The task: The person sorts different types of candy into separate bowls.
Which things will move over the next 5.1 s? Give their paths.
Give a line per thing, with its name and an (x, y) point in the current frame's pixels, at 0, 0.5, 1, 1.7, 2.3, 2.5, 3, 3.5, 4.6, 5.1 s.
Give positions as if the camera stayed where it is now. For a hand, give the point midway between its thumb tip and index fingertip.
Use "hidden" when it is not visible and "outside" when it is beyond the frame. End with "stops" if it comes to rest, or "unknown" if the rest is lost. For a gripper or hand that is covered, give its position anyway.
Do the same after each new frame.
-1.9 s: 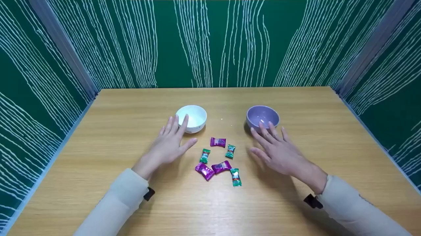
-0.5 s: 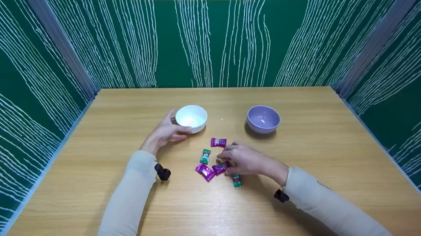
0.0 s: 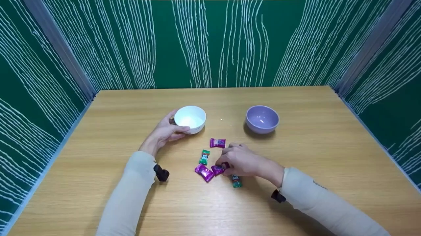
purple wrapped candy: (220, 168) (220, 169) (220, 169) (219, 160) (209, 128) (206, 119) (199, 115) (198, 118) (195, 124) (195, 124)
right hand: (228, 169) (228, 170) (229, 169) (226, 159) (216, 129) (214, 121) (207, 116) (206, 117) (206, 119) (212, 121)

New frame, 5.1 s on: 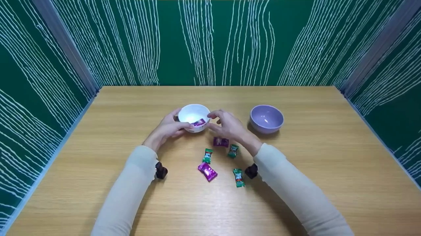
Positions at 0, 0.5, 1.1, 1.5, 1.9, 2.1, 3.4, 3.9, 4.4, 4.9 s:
purple wrapped candy: (221, 142) (221, 142) (220, 141) (220, 142) (220, 142) (220, 142) (217, 139) (213, 133) (217, 141) (217, 142)
right hand: (216, 120) (225, 134) (228, 140) (228, 142) (228, 142) (228, 142) (228, 140) (223, 133) (227, 141) (227, 142)

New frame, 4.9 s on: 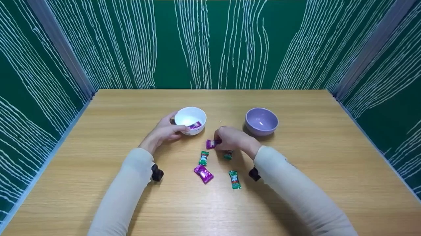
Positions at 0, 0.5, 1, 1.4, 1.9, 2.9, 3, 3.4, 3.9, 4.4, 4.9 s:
purple wrapped candy: (212, 144) (209, 137) (199, 120) (195, 117) (192, 116) (187, 124) stops
right hand: (223, 144) (219, 137) (210, 122) (206, 119) (201, 119) (202, 122) (202, 122) (202, 129) (210, 167) (211, 172) (212, 173)

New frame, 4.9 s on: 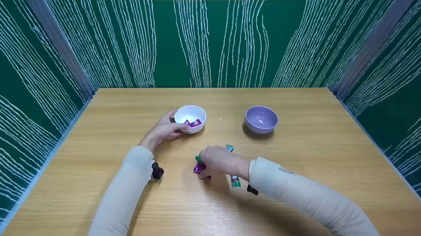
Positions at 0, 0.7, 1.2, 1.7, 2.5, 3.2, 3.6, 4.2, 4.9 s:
purple wrapped candy: (201, 170) (199, 168) (201, 166) (204, 152) (197, 119) (189, 109) (189, 111) (190, 115) (193, 118)
right hand: (211, 171) (212, 169) (214, 167) (212, 154) (203, 120) (196, 109) (195, 111) (196, 117) (198, 121)

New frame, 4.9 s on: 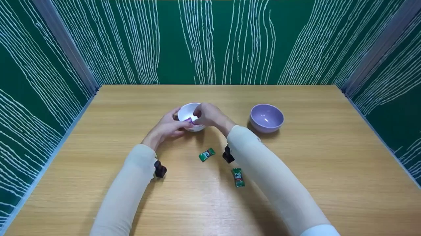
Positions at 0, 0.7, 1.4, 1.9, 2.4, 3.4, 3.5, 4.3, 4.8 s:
left hand: (196, 115) (195, 115) (203, 107) (224, 108) (241, 118) (248, 140) (248, 142) (247, 146) (247, 149)
right hand: (201, 119) (203, 120) (220, 110) (247, 109) (272, 105) (285, 104) (285, 104) (287, 107) (288, 107)

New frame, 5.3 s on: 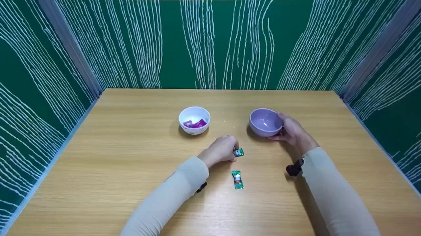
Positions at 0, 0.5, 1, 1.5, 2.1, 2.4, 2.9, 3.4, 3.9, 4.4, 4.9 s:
green wrapped candy: (239, 153) (239, 152) (239, 153) (240, 155) (243, 153) (248, 147) (260, 131) (262, 122) (263, 123) (266, 124) hidden
left hand: (245, 153) (245, 154) (246, 154) (246, 155) (249, 154) (254, 149) (265, 132) (268, 122) (269, 117) (273, 118) (273, 120)

